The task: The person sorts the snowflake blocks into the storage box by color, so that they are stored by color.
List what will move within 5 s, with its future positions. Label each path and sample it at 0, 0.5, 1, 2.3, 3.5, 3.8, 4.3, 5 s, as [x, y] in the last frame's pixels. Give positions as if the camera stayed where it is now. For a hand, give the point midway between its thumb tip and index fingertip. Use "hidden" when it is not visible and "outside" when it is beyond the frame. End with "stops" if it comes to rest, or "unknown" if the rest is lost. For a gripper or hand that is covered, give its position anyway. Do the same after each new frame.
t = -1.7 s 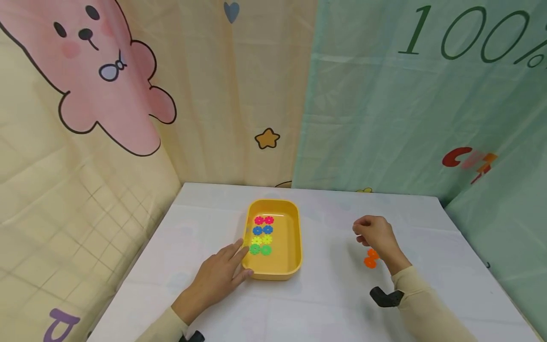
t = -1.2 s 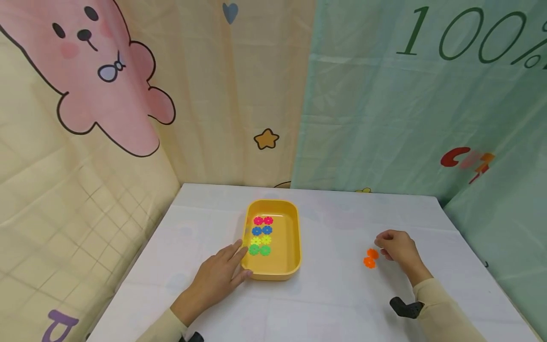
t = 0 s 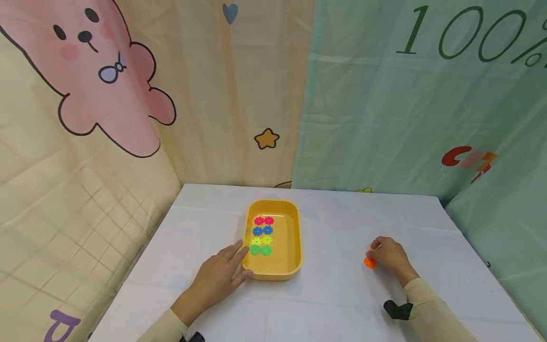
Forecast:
orange snowflake block: [371, 254] [370, 253] [355, 239] [297, 224] [257, 256] [254, 260] stops
right hand: [371, 254] [371, 253] [357, 237] [297, 221] [256, 253] [254, 258] [253, 259] [262, 242]

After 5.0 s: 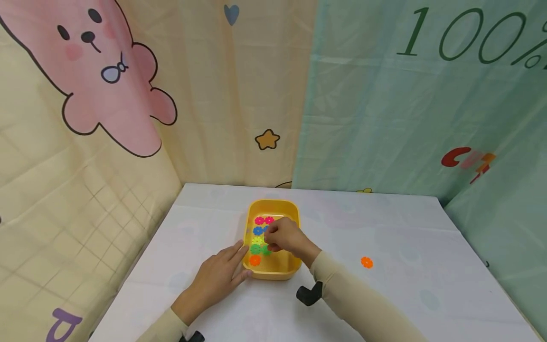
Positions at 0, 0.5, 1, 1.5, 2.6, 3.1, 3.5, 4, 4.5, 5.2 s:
orange snowflake block: [367, 262] [367, 262] [367, 262] [367, 262] [366, 262] [364, 259] [363, 261] [350, 261] [331, 243] [309, 226]
right hand: [263, 241] [314, 226] [351, 232] [366, 243] [367, 258] [365, 262] [364, 264] [348, 258] [331, 239] [309, 222]

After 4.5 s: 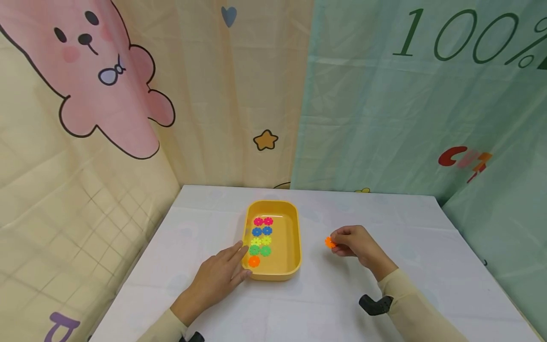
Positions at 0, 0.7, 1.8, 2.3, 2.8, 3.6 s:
orange snowflake block: [330, 242] [307, 226] [271, 231] [265, 248] [265, 259] [266, 260]
right hand: [330, 239] [308, 222] [271, 228] [265, 244] [264, 255] [268, 250]

